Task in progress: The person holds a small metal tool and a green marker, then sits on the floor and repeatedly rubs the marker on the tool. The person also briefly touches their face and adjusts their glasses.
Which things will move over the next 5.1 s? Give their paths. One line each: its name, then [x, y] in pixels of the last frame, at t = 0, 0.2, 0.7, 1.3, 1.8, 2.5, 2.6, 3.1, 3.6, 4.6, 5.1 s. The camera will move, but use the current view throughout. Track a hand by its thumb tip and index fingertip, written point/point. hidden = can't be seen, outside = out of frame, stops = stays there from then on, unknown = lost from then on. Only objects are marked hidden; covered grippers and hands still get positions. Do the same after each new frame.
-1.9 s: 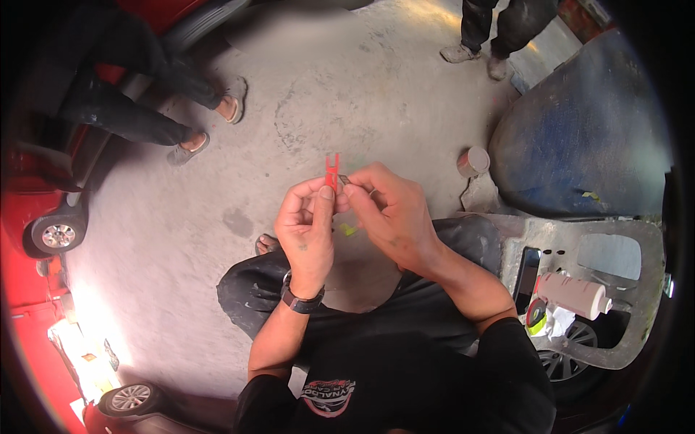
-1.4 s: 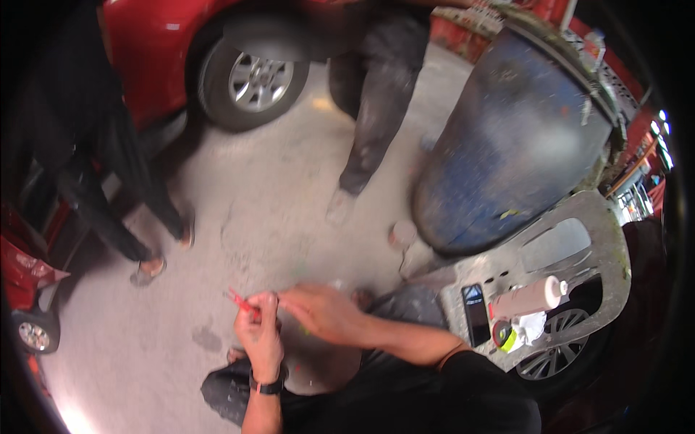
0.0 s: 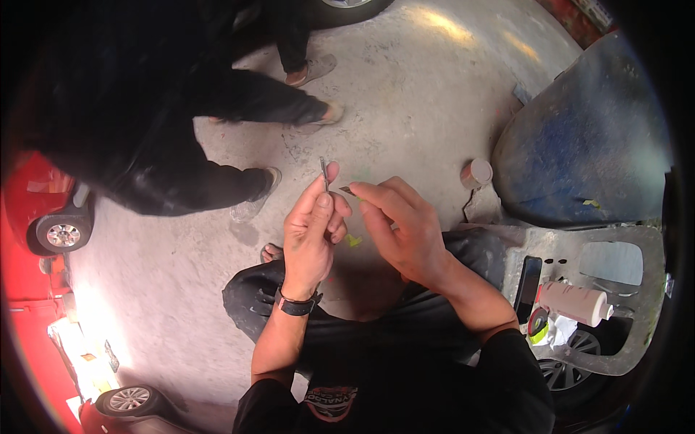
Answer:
red forked tool: [325, 177] [330, 184] [337, 188] [336, 191] [335, 193] [333, 194] [334, 194] [336, 198] [331, 194] [323, 193] [324, 194]
left hand: [324, 196]/[336, 170] [322, 197]/[344, 175] [331, 200]/[352, 180] [332, 200]/[348, 179] [336, 204]/[348, 182] [330, 206]/[347, 184] [331, 208]/[347, 185] [331, 207]/[346, 188] [328, 205]/[346, 182] [321, 206]/[336, 183] [321, 208]/[336, 183]
right hand: [368, 209]/[356, 185] [370, 212]/[357, 188] [369, 219]/[360, 188] [367, 223]/[357, 189] [368, 228]/[357, 193] [359, 227]/[353, 192] [361, 227]/[355, 193] [366, 230]/[359, 197] [362, 229]/[357, 197] [353, 233]/[347, 192] [354, 234]/[348, 198]

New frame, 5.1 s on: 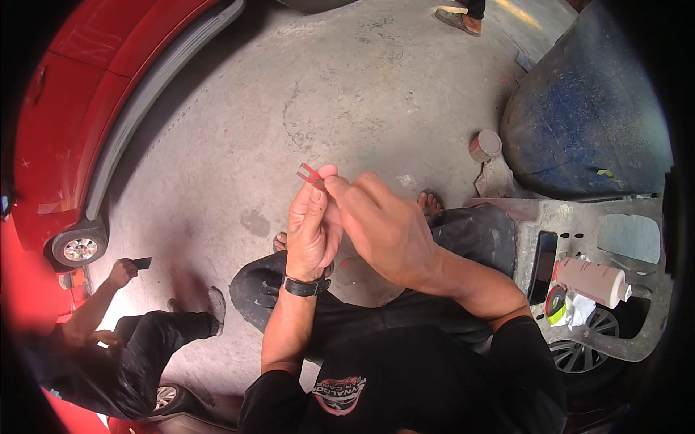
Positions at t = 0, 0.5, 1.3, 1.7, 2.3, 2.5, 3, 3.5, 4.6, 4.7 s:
small green-handled blade: hidden hidden hidden hidden hidden hidden [335, 188] [349, 192] hidden hidden
right hand: [347, 219]/[335, 183] [354, 222]/[340, 184] [352, 221]/[336, 178] [350, 220]/[335, 176] [354, 224]/[338, 185] [344, 211]/[330, 185] [339, 201]/[333, 182] [339, 190]/[339, 180] [335, 206]/[335, 185] [335, 208]/[333, 183]

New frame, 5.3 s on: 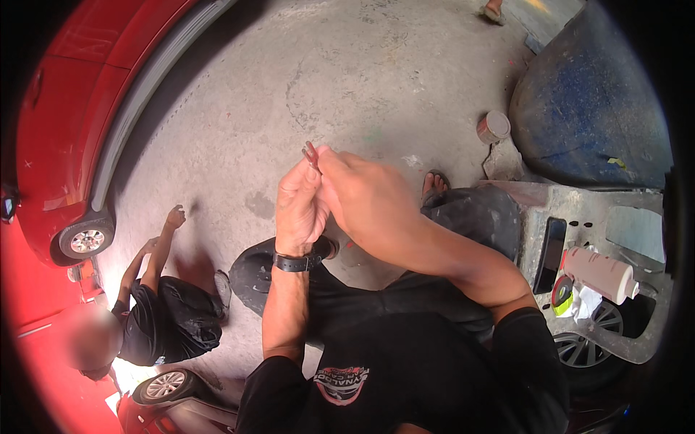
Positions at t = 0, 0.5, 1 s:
red forked tool: [313, 158] [326, 141] [324, 141]
right hand: [329, 190]/[330, 163] [338, 163]/[344, 163] [335, 163]/[342, 161]

